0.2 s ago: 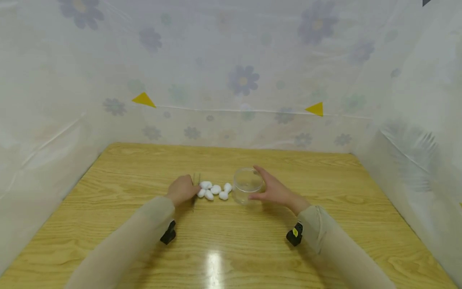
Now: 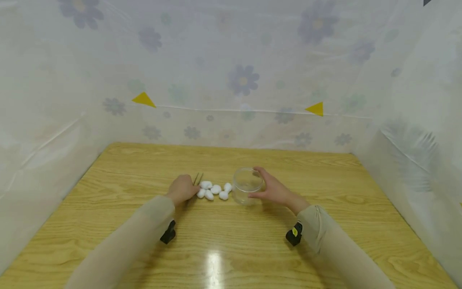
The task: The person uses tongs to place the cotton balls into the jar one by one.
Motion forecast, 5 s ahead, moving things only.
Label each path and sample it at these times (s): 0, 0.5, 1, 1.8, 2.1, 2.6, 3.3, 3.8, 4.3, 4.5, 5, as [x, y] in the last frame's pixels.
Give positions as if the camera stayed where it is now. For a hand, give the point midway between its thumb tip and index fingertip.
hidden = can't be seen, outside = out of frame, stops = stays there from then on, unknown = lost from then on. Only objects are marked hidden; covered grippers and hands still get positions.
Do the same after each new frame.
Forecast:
metal tweezers: [196, 185] [191, 173] [190, 173] [186, 180] [187, 180] [190, 184] [190, 185] [189, 183] [188, 179] [188, 177] [191, 174]
white cotton ball: [206, 185] [206, 185] [206, 185] [206, 185] [206, 185] [206, 185] [207, 185] [206, 184] [206, 179] [206, 177] [209, 173]
left hand: [197, 189] [191, 180] [191, 176] [188, 183] [187, 184] [190, 186] [189, 188] [189, 187] [187, 183] [187, 181] [189, 177]

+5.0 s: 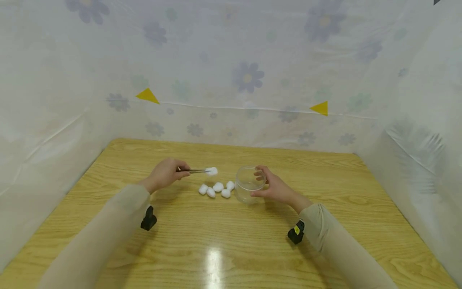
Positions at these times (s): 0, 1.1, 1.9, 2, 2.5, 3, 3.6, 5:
metal tweezers: [193, 171] [210, 164] [225, 166] [226, 166] [232, 168] [236, 169] [227, 167] [198, 175]
white cotton ball: [212, 171] [228, 166] [244, 168] [245, 168] [249, 170] [248, 186] stops
left hand: [192, 174] [207, 167] [223, 168] [225, 168] [230, 170] [233, 171] [224, 170] [197, 178]

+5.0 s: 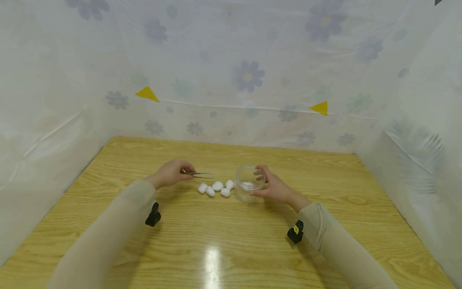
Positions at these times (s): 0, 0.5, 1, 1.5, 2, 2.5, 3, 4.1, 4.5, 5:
metal tweezers: [198, 174] [188, 179] [188, 184] [187, 186] [186, 185] [185, 179] [190, 174] [202, 167] [212, 165] [220, 165]
white cotton ball: [202, 188] [202, 188] [202, 188] [203, 189] [201, 188] [202, 180] [208, 176] [220, 167] [229, 167] [237, 167]
left hand: [197, 177] [187, 181] [185, 186] [184, 188] [183, 188] [183, 181] [188, 178] [199, 169] [209, 167] [217, 167]

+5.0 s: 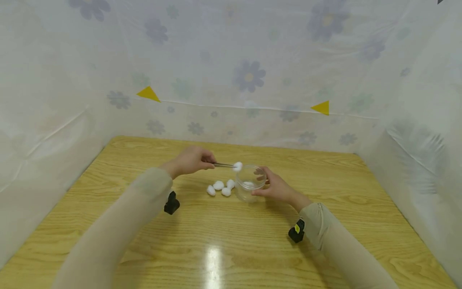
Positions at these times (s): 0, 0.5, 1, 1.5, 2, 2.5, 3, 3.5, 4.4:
metal tweezers: [220, 165] [229, 166] [232, 167] [236, 169] [238, 169] [232, 169] [218, 170] [202, 174] [197, 186]
white cotton ball: [238, 167] [246, 169] [249, 169] [253, 172] [254, 183] [255, 195] stops
left hand: [217, 167] [226, 169] [229, 170] [233, 171] [235, 172] [228, 171] [216, 172] [200, 177] [194, 188]

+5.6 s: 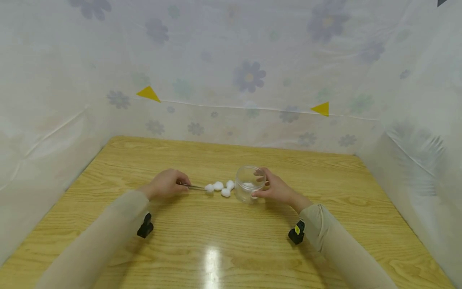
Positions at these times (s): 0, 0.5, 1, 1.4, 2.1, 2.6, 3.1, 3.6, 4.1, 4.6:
metal tweezers: [193, 186] [196, 180] [203, 173] [206, 171] [215, 168] [224, 167] [229, 167] [235, 168] stops
white cotton ball: [209, 189] [213, 180] [220, 173] [222, 170] [232, 167] [240, 165] [245, 165] [251, 167] [252, 169] [253, 182]
left hand: [191, 189] [194, 182] [201, 176] [204, 173] [213, 170] [221, 169] [227, 169] [232, 171] stops

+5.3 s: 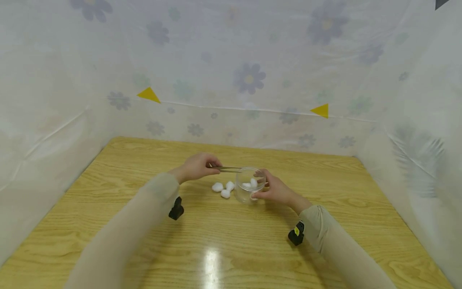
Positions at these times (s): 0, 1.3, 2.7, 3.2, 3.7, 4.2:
metal tweezers: [227, 169] [207, 176] [202, 185] [201, 184] [200, 181] [202, 177]
left hand: [224, 171] [205, 178] [200, 188] [198, 186] [197, 183] [199, 179]

